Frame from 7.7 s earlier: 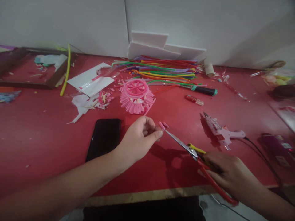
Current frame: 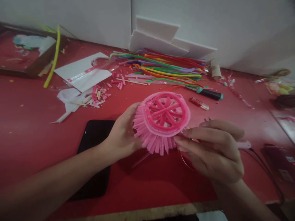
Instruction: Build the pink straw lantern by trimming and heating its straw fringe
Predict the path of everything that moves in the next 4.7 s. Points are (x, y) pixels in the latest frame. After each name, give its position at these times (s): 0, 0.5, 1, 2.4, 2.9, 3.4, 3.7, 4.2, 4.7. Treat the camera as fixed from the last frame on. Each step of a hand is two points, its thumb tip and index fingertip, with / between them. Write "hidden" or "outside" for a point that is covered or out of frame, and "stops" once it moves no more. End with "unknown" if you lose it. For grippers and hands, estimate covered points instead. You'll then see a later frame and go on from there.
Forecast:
pink straw lantern: hidden hidden (149, 103) (151, 107) (154, 109) (156, 110) (156, 111) (156, 111) (154, 109)
right hand: (179, 138)/(174, 141) (181, 139)/(176, 143) (193, 126)/(194, 124) (175, 119)/(172, 126) (175, 126)/(170, 120) (174, 127)/(168, 126) (176, 127)/(170, 129) (179, 130)/(173, 128) (177, 132)/(169, 122)

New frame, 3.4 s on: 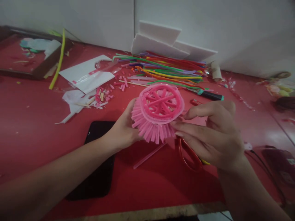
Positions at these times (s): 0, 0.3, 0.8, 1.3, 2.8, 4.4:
left hand: (157, 137)/(152, 105) (157, 135)/(153, 105) (157, 137)/(150, 104) (158, 136)/(148, 101) (158, 134)/(146, 101) (145, 116)/(146, 103)
right hand: (176, 128)/(170, 127) (178, 128)/(172, 130) (181, 131)/(175, 129) (179, 133)/(172, 124) (191, 127)/(191, 113) (190, 116)/(165, 105)

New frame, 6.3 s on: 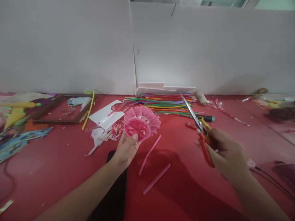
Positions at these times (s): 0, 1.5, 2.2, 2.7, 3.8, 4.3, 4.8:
pink straw lantern: (141, 123) (145, 134) (145, 133) (146, 131) hidden hidden hidden
scissors with red and yellow handles: (200, 127) (187, 152) (190, 150) (189, 147) (186, 153) stops
left hand: (138, 133)/(137, 128) (132, 145)/(143, 137) (135, 146)/(142, 138) (146, 149)/(137, 123) unknown
right hand: (197, 140)/(199, 137) (181, 162)/(195, 164) (184, 157)/(194, 159) (186, 155)/(197, 159) (184, 159)/(194, 164) (183, 158)/(197, 166) (183, 158)/(201, 170)

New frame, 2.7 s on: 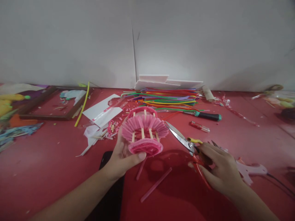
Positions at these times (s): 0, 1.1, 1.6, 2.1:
scissors with red and yellow handles: (193, 149) (190, 157) stops
right hand: (190, 159)/(202, 163) (188, 165)/(200, 171) (188, 164)/(203, 173) (188, 164)/(207, 178)

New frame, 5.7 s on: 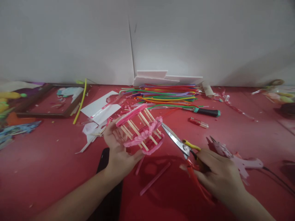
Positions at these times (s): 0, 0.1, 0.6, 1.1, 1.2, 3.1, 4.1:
pink straw lantern: hidden (141, 129) (140, 128) (143, 128) (143, 129) hidden (146, 138)
scissors with red and yellow handles: (187, 152) (187, 152) (186, 152) (189, 138) (189, 138) (187, 153) (190, 156)
right hand: (187, 164)/(204, 173) (188, 164)/(205, 173) (185, 162)/(203, 172) (187, 145)/(202, 157) (186, 146)/(202, 157) (187, 163)/(192, 171) (191, 168)/(197, 173)

